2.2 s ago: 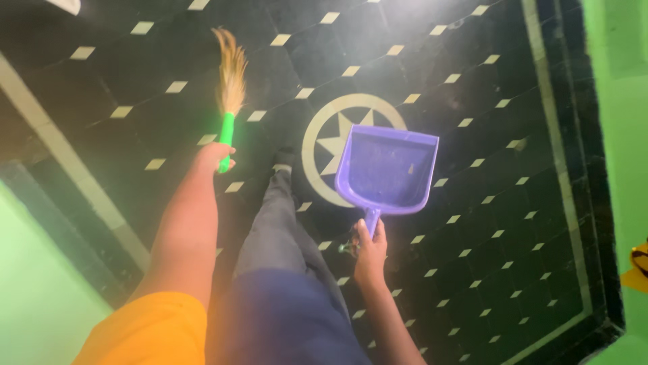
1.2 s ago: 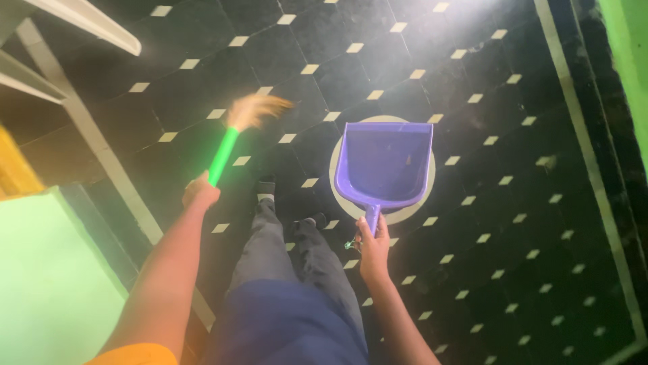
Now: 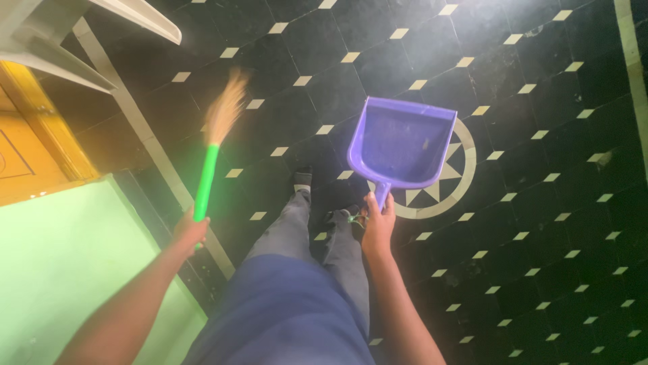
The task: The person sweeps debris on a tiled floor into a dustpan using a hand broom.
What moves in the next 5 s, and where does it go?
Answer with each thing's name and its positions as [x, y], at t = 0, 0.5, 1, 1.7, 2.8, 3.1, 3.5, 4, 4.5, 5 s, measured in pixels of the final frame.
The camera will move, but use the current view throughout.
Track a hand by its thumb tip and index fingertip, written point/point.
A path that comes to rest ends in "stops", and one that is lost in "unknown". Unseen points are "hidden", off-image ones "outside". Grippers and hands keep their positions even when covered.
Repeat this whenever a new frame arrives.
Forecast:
grass hand broom with green handle: [213, 148] [249, 97] [192, 164] [173, 148] [166, 167] [199, 116] [230, 117] [185, 133] [203, 99] [147, 122]
purple plastic dustpan: [401, 145] [387, 150] [381, 134] [378, 135] [339, 141] [343, 133] [358, 139] [388, 165] [374, 139] [352, 131]
left hand: [207, 220]/[197, 205] [241, 166]/[235, 154] [213, 209]/[211, 214] [201, 204]/[197, 205] [178, 210]/[180, 213] [211, 178]/[204, 175] [221, 171]/[218, 168] [205, 188]/[206, 192] [208, 145]/[208, 152] [164, 186]/[163, 193]
right hand: [370, 195]/[375, 187] [360, 202]/[368, 190] [357, 188]/[362, 180] [353, 189]/[359, 181] [325, 196]/[332, 187] [326, 191]/[332, 184] [344, 184]/[345, 183] [372, 201]/[372, 200] [351, 179]/[352, 178] [328, 173]/[330, 171]

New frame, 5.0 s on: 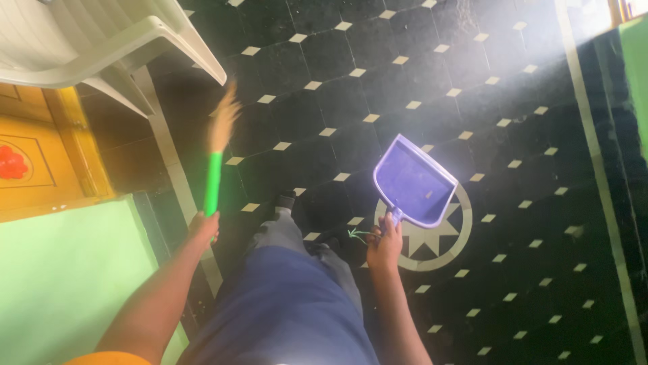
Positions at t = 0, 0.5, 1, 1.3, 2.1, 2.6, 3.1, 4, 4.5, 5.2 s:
grass hand broom with green handle: [216, 154] [212, 138] [273, 114] [231, 119] [250, 107] [181, 168] [228, 126] [259, 73] [266, 77] [277, 18]
purple plastic dustpan: [414, 184] [360, 112] [385, 139] [388, 134] [376, 124] [390, 154] [373, 127] [392, 132] [405, 97] [408, 54]
left hand: [219, 213]/[216, 219] [215, 188]/[213, 194] [253, 156]/[251, 159] [225, 178]/[221, 186] [230, 160]/[227, 162] [191, 215]/[190, 220] [211, 178]/[208, 181] [248, 135]/[243, 136] [262, 119]/[260, 122] [231, 72]/[230, 67]
right hand: [390, 215]/[389, 214] [354, 140]/[352, 140] [373, 165]/[371, 165] [373, 165]/[373, 165] [361, 158]/[363, 157] [374, 182]/[375, 180] [362, 161]/[363, 159] [377, 163]/[378, 163] [389, 133]/[390, 132] [384, 85]/[385, 90]

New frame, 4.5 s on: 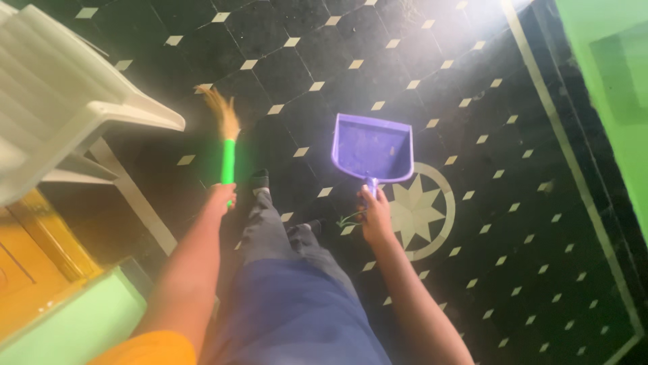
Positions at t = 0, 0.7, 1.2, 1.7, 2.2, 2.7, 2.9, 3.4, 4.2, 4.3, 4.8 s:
grass hand broom with green handle: [229, 141] [226, 86] [259, 71] [273, 99] [233, 31] [252, 65] [261, 24] [193, 40] outside outside outside
purple plastic dustpan: [373, 150] [366, 108] [374, 117] [368, 114] [356, 99] [342, 80] [354, 76] [344, 48] outside outside outside
left hand: [236, 183]/[235, 186] [194, 157]/[190, 149] [231, 113]/[227, 103] [231, 120]/[233, 119] [212, 98]/[201, 85] [238, 108]/[237, 111] [242, 86]/[230, 78] [215, 85]/[215, 89] [132, 36]/[131, 40] [140, 43]/[143, 50] [159, 30]/[153, 32]
right hand: [365, 189]/[365, 184] [350, 144]/[352, 146] [357, 149]/[359, 152] [350, 146]/[351, 149] [341, 133]/[342, 135] [333, 118]/[335, 119] [343, 112]/[344, 112] [338, 83]/[340, 86] [260, 16]/[265, 20] [258, 17]/[264, 22] [270, 19]/[274, 23]

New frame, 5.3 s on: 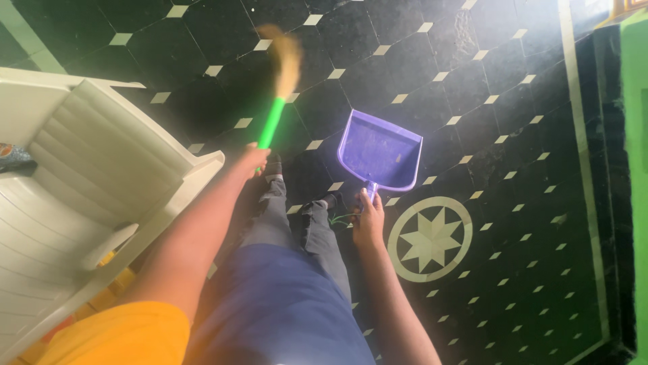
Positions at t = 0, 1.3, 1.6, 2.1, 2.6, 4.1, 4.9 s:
grass hand broom with green handle: [279, 99] [301, 82] [265, 43] [257, 50] outside outside outside
purple plastic dustpan: [380, 153] [411, 124] [402, 107] [379, 84] [353, 61] [308, 33] [333, 32]
left hand: [269, 151]/[266, 151] [286, 146]/[279, 131] [271, 126]/[252, 111] [261, 106]/[257, 105] [204, 89]/[183, 76] [141, 69]/[129, 63] [185, 59]/[168, 40]
right hand: [364, 191]/[365, 191] [393, 162]/[393, 160] [388, 147]/[387, 145] [364, 129]/[366, 129] [337, 107]/[338, 106] [295, 84]/[299, 85] [316, 82]/[321, 82]

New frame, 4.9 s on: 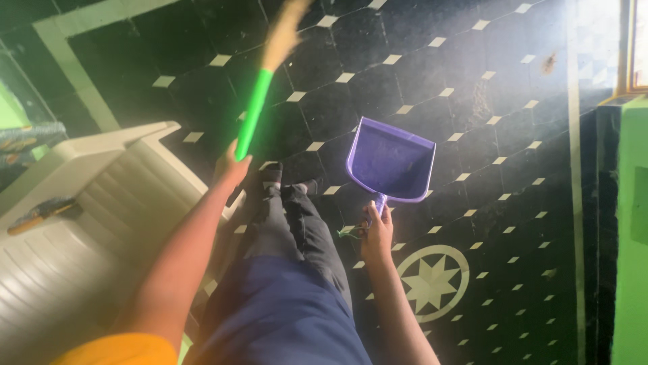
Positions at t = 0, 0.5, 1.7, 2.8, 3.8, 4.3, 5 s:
grass hand broom with green handle: [265, 72] [273, 106] [283, 61] [257, 0] outside outside [322, 36]
purple plastic dustpan: [391, 162] [398, 175] [431, 181] [427, 107] [412, 118] [417, 116] [432, 187]
left hand: [250, 155]/[237, 136] [261, 165]/[258, 154] [273, 139]/[260, 132] [238, 65]/[236, 62] outside [274, 38]/[274, 31] [285, 77]/[280, 76]
right hand: [372, 204]/[374, 200] [379, 212]/[379, 211] [407, 216]/[407, 213] [397, 142]/[398, 142] [384, 144]/[382, 147] [387, 141]/[384, 145] [400, 200]/[398, 201]

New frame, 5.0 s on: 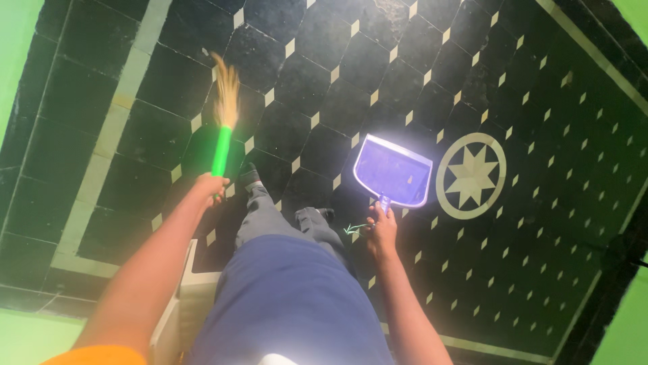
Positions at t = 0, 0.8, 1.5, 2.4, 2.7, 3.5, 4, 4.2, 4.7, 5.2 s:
grass hand broom with green handle: [225, 129] [317, 148] [370, 102] [380, 114] [408, 152] [395, 137] [406, 112] [414, 133] [416, 112] [412, 144]
purple plastic dustpan: [393, 172] [468, 213] [503, 196] [515, 213] [508, 211] [505, 222] [512, 222] [511, 217] [534, 219] [529, 217]
left hand: [229, 180]/[225, 182] [309, 188]/[304, 190] [345, 157]/[341, 146] [356, 164]/[349, 154] [369, 186]/[366, 171] [362, 170]/[358, 154] [382, 161]/[376, 143] [378, 182]/[376, 166] [387, 157]/[386, 138] [382, 172]/[374, 159]
right hand: [378, 203]/[377, 202] [453, 235]/[450, 232] [486, 218]/[482, 216] [498, 235]/[494, 232] [491, 235]/[487, 232] [488, 245]/[485, 242] [496, 245]/[492, 241] [495, 241]/[491, 238] [515, 240]/[511, 238] [508, 236]/[504, 234]

